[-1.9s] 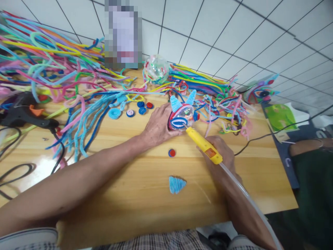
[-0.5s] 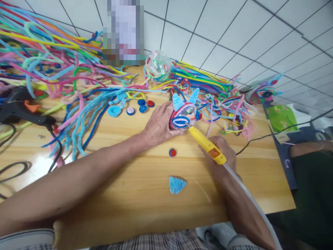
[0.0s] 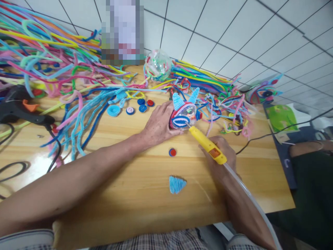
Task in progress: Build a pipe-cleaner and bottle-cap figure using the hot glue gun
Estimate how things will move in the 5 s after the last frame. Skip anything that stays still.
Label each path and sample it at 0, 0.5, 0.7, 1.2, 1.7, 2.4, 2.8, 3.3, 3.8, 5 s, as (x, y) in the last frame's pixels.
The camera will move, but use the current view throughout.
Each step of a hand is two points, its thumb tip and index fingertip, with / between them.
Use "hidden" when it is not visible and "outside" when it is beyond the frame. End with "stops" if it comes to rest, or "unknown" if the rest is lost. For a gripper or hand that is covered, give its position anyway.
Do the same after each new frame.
yellow hot glue gun: (208, 145) (208, 145) (208, 145) (208, 145) (209, 145) (208, 143) (284, 130) (274, 138) (275, 142) (275, 141)
left hand: (184, 133)/(179, 106) (185, 133)/(179, 106) (185, 133)/(180, 107) (185, 133)/(179, 107) (185, 134)/(179, 107) (184, 132)/(179, 107) (181, 128)/(176, 112) (176, 127)/(173, 114) (181, 131)/(175, 111) (188, 131)/(180, 104)
right hand: (204, 145)/(205, 145) (204, 145)/(205, 145) (204, 145)/(205, 145) (204, 146)/(205, 145) (203, 145)/(205, 145) (200, 143)/(204, 143) (262, 133)/(256, 131) (263, 139)/(262, 140) (258, 150)/(266, 150) (176, 155)/(175, 153)

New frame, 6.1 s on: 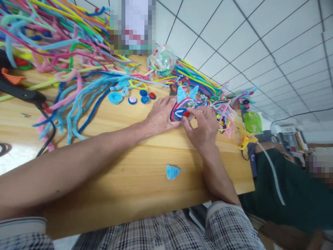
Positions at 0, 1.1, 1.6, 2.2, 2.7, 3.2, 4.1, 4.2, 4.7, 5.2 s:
red and blue round eye piece: (186, 114) (184, 114) (185, 113) (176, 110) (176, 111) (175, 111) (176, 109) stops
left hand: (182, 122)/(181, 101) (180, 122)/(178, 104) (183, 122)/(177, 106) (182, 124)/(180, 99) (183, 124)/(177, 92) (178, 117)/(179, 107) (178, 114)/(182, 106) stops
right hand: (185, 116)/(184, 111) (182, 115)/(180, 112) (182, 117)/(183, 108) (188, 124)/(194, 119) (179, 124)/(195, 108) (176, 125)/(196, 106) (174, 119)/(191, 105) stops

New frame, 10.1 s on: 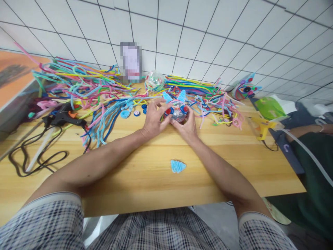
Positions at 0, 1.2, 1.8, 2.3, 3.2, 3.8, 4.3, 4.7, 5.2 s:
pipe-cleaner figure head with blue ears: (177, 110) (177, 111) (177, 112) (178, 112) (179, 113) (183, 107) (184, 107) (182, 108) (189, 107)
red and blue round eye piece: (169, 111) (169, 111) hidden hidden hidden (175, 104) (177, 103) (173, 105) (183, 101)
left hand: (171, 115)/(172, 105) (172, 118)/(173, 114) (172, 115)/(172, 114) (170, 112)/(171, 113) (180, 118)/(178, 114) (144, 70)/(139, 73) (116, 29)/(112, 34) (186, 128)/(179, 135) (115, 33)/(114, 62)
right hand: (170, 119)/(184, 104) (169, 120)/(184, 104) (168, 121)/(182, 103) (167, 121)/(182, 104) (167, 121)/(182, 103) (175, 114)/(190, 103) (177, 113)/(192, 104) (175, 116)/(192, 103) (184, 113)/(196, 102)

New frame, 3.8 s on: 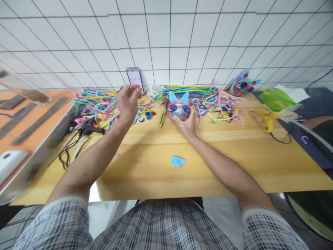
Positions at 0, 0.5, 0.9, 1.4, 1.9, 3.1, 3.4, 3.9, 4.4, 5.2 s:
pipe-cleaner figure head with blue ears: (179, 110) (180, 109) (178, 110) (184, 109) (179, 121) (176, 121) (176, 121) (172, 120) (170, 115) (171, 119)
red and blue round eye piece: (172, 108) (173, 107) (170, 109) (178, 105) (170, 123) (168, 124) (168, 124) (165, 123) (165, 119) (164, 114)
left hand: (141, 86)/(139, 88) (120, 63)/(117, 68) (182, 127)/(176, 134) (118, 67)/(120, 85) unknown
right hand: (172, 116)/(186, 106) (174, 116)/(188, 106) (173, 118)/(186, 105) (180, 114)/(190, 104) (172, 129)/(184, 112) (171, 129)/(181, 112) (172, 129)/(180, 113) (185, 122)/(186, 123) (184, 110)/(185, 102) (177, 126)/(183, 114)

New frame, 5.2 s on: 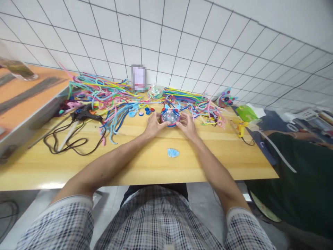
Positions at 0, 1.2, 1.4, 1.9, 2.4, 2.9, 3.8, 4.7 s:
left hand: (169, 123)/(162, 115) (172, 128)/(165, 115) (172, 127)/(165, 115) (172, 126)/(166, 114) (172, 126)/(166, 114) (172, 127)/(166, 114) (174, 126)/(168, 118) (169, 122)/(166, 110)
right hand: (175, 123)/(180, 114) (183, 118)/(186, 120) (178, 121)/(180, 124) (223, 113)/(230, 114) (213, 114)/(218, 108) (182, 120)/(183, 123) (237, 111)/(242, 118) (172, 121)/(175, 110)

